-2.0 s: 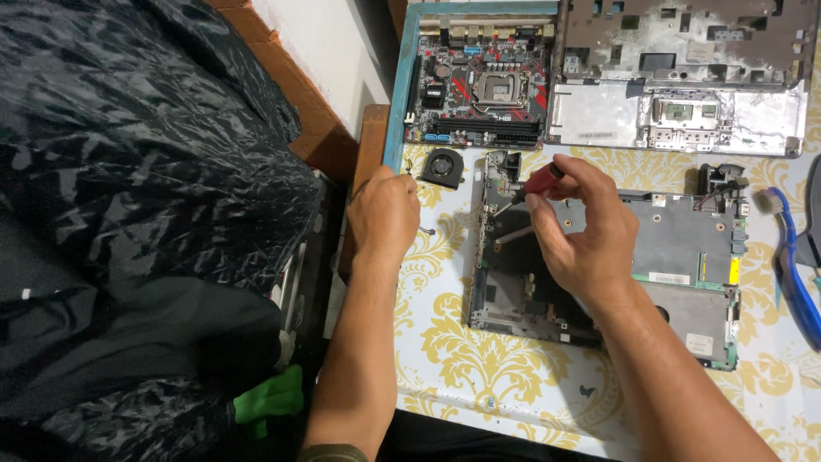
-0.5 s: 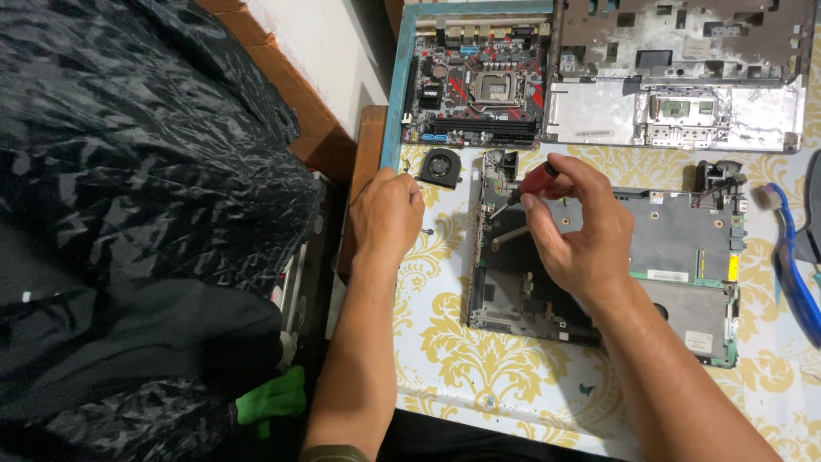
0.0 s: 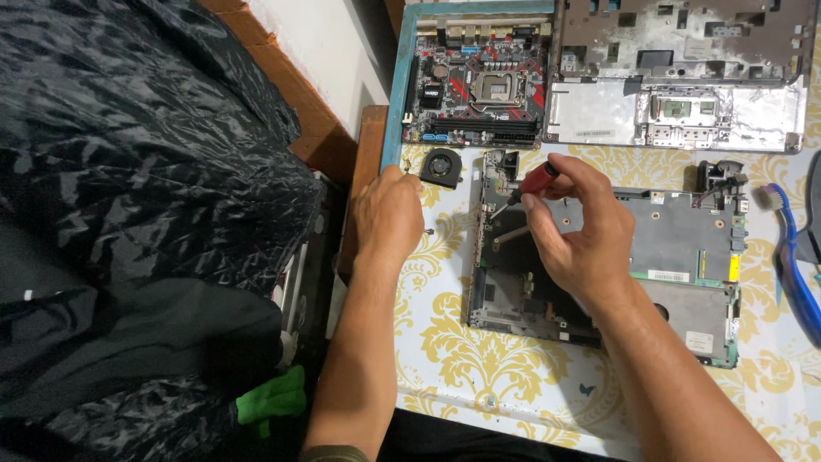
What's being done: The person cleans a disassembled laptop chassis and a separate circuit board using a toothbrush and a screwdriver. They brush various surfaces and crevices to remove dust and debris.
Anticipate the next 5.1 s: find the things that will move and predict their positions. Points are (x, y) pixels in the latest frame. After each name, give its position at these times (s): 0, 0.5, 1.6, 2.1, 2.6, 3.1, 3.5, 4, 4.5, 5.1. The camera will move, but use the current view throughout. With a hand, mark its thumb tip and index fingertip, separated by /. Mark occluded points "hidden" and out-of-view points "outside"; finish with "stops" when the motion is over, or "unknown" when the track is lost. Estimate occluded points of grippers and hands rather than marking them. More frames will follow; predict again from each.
red-handled screwdriver: (530, 186) (531, 185) (525, 187) (526, 186) (524, 187) (523, 187) (524, 187) (525, 188) (551, 182) (665, 231)
left hand: (412, 195)/(414, 196) (410, 193)/(410, 196) (412, 195)/(413, 198) (410, 192)/(411, 198) (413, 193)/(413, 202) (420, 200)/(419, 204) (421, 201)/(418, 204) (419, 195)/(418, 192) (471, 211)/(465, 217) (480, 220)/(460, 247)
right hand: (531, 196)/(559, 151) (531, 196)/(559, 151) (530, 198)/(555, 152) (528, 199)/(553, 153) (529, 200)/(553, 154) (526, 200)/(550, 153) (527, 200)/(551, 154) (529, 200)/(553, 155) (550, 191)/(587, 147) (665, 225)/(708, 194)

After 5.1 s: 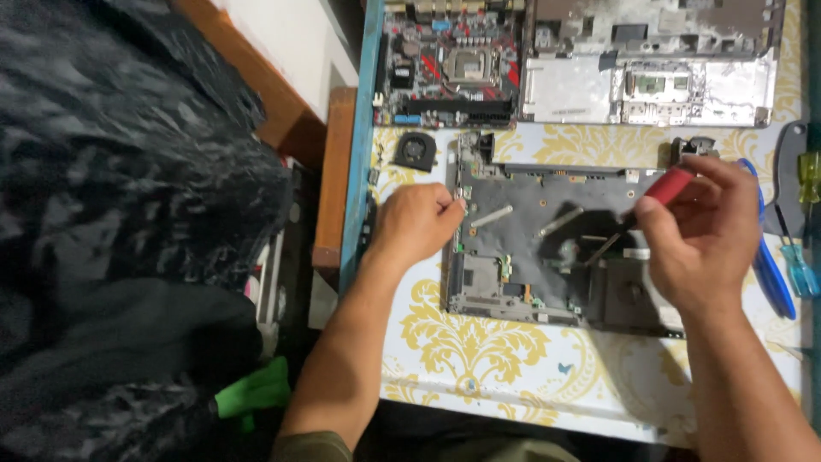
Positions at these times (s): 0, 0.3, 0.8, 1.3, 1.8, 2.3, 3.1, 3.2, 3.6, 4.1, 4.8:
red-handled screwdriver: (647, 205) (621, 214) (603, 221) (460, 282) (453, 288) (434, 329) (441, 317) (445, 319) (446, 308) (464, 315) (451, 300)
left hand: (461, 201)/(442, 229) (460, 202)/(446, 220) (468, 208)/(445, 220) (459, 212)/(447, 218) (458, 210)/(445, 222) (460, 219)/(442, 205) (432, 323)/(438, 282) (438, 327)/(443, 294) (443, 323)/(449, 310) (448, 320)/(458, 308) (456, 304)/(456, 306)
right hand: (647, 199)/(689, 166) (619, 213)/(640, 181) (596, 223)/(628, 189) (449, 297)/(461, 262) (447, 299)/(455, 270) (429, 347)/(421, 333) (458, 345)/(425, 324) (462, 353)/(428, 333) (467, 341)/(450, 315) (469, 342)/(458, 318) (450, 315)/(452, 276)

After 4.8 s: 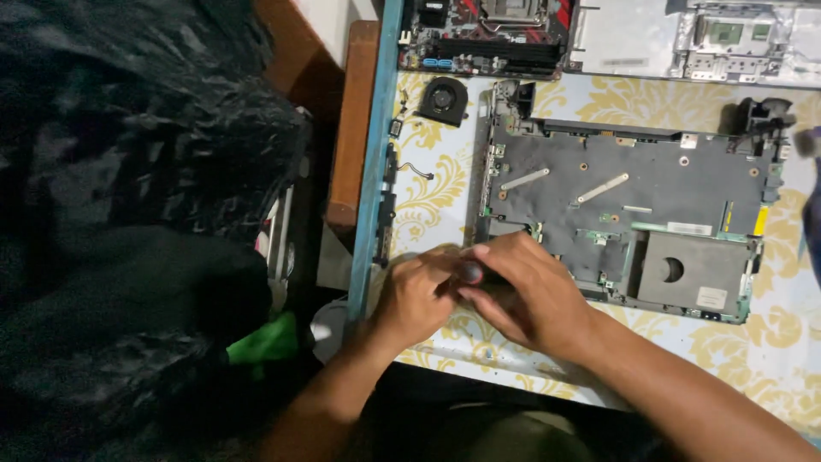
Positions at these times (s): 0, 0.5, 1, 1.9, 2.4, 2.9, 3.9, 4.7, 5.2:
red-handled screwdriver: (468, 272) (473, 269) (506, 234) (480, 262) (467, 278) (463, 276) (513, 230) (564, 221) (658, 228)
left hand: (470, 275)/(470, 278) (480, 275)/(472, 271) (472, 281)/(474, 272) (472, 282)/(472, 268) (473, 283)/(473, 285) (472, 275)/(467, 281) (473, 266)/(470, 263) (446, 249)/(456, 244) (407, 141)/(396, 151)
right hand: (466, 288)/(472, 246) (465, 280)/(473, 242) (496, 254)/(536, 197) (471, 281)/(474, 249) (474, 290)/(454, 271) (471, 282)/(461, 258) (495, 250)/(524, 195) (538, 239)/(587, 178) (637, 241)/(697, 201)

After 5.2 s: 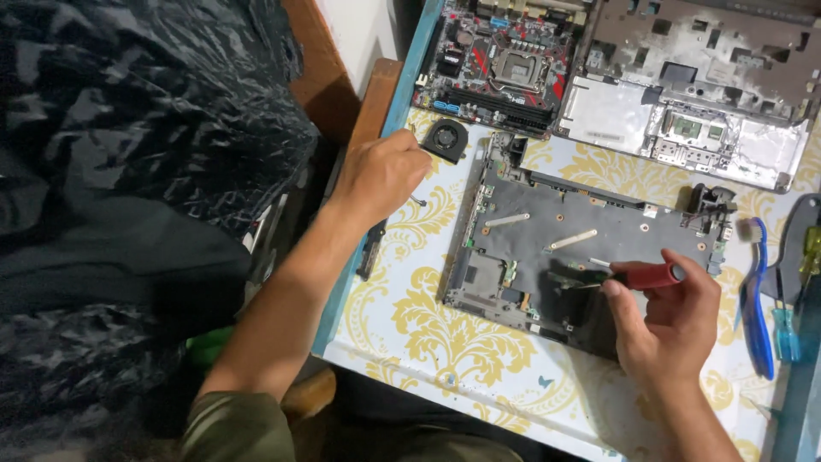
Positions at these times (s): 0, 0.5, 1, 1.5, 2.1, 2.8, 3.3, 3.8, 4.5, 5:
long thin vented laptop side strip: (464, 218) (464, 218) (464, 218) (464, 218) (464, 218) (464, 218) (464, 218) (464, 218) (474, 237) (473, 235)
left hand: (417, 165)/(406, 171) (410, 162)/(412, 168) (408, 158)/(406, 170) (412, 155)/(403, 170) (415, 162)/(419, 153) (407, 161)/(405, 172) (405, 164)/(404, 174) (483, 256)/(456, 249) (483, 211)/(469, 223) (480, 208)/(472, 217)
right hand: (611, 286)/(666, 257) (615, 286)/(670, 256) (611, 286)/(662, 256) (609, 289)/(658, 256) (601, 288)/(650, 256) (603, 288)/(654, 256) (607, 287)/(656, 255) (624, 284)/(684, 255) (631, 273)/(674, 247) (619, 270)/(657, 243)

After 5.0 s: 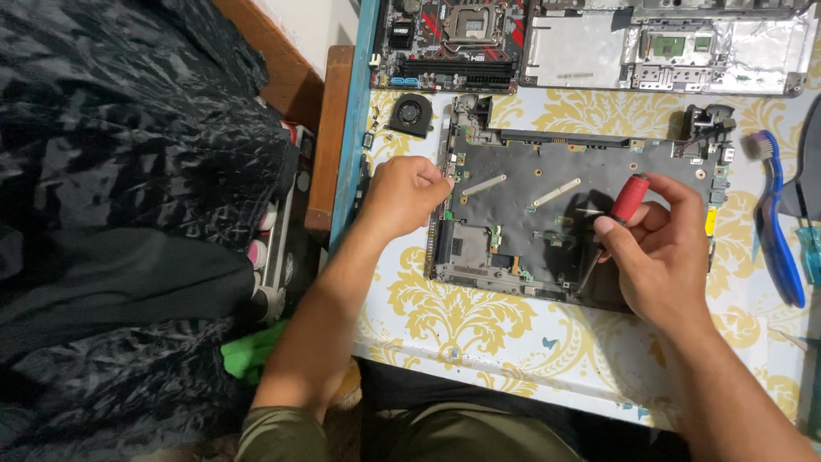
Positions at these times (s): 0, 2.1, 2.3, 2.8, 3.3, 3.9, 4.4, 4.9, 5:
red-handled screwdriver: (621, 213) (727, 207) stops
blue toothbrush: (772, 216) (772, 216) (772, 216) (809, 173) (614, 203) (550, 241) (531, 259) (529, 262) (514, 279)
long thin vented laptop side strip: (437, 212) (635, 23) (591, 21) (553, 143) (555, 172) (521, 166) (514, 168) (501, 164) (502, 167)
left hand: (451, 181)/(445, 193) outside outside (552, 125)/(578, 100) (552, 152)/(575, 132) (521, 135)/(539, 123) (520, 133)/(546, 133) (504, 131)/(535, 120) (508, 131)/(528, 128)
right hand: (604, 221)/(642, 184) (433, 305)/(426, 286) (697, 195)/(721, 171) (782, 210)/(810, 177) (611, 228)/(618, 207) (561, 267)/(561, 245) (550, 278)/(552, 268) (547, 284)/(543, 268) (530, 302)/(530, 281)

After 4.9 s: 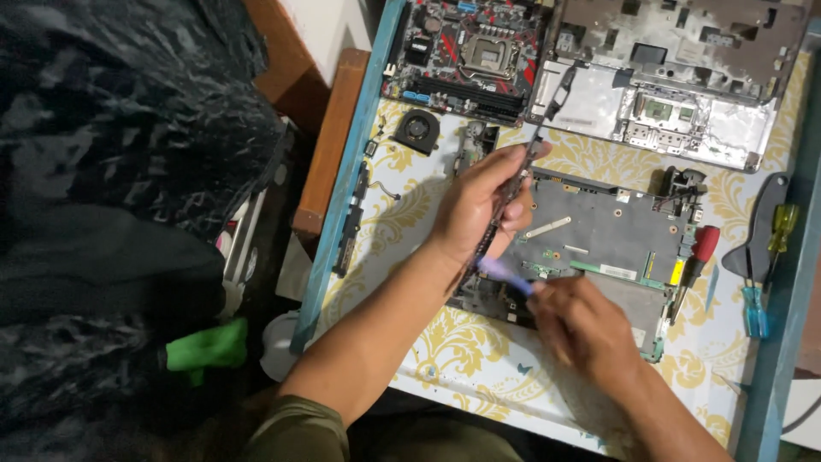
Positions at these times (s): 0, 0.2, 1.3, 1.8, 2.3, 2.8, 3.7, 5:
blue toothbrush: (526, 286) (511, 302) (571, 242) (596, 249) (650, 240) (591, 258) (628, 239) (628, 241)
long thin vented laptop side strip: (513, 186) (515, 190) (540, 216) (534, 239) (551, 254) (528, 234) (541, 240) (541, 231)
left hand: (520, 155)/(549, 149) (524, 155)/(543, 156) (553, 176)/(563, 172) (565, 195)/(586, 184) (571, 230)/(596, 214) (540, 212)/(566, 197) (553, 219)/(575, 207) (556, 245)/(561, 208)
right hand: (539, 310)/(538, 294) (522, 326)/(525, 305) (572, 259)/(577, 246) (585, 266)/(595, 252) (634, 256)/(649, 247) (589, 274)/(599, 262) (618, 259)/(634, 247) (612, 259)/(622, 247)

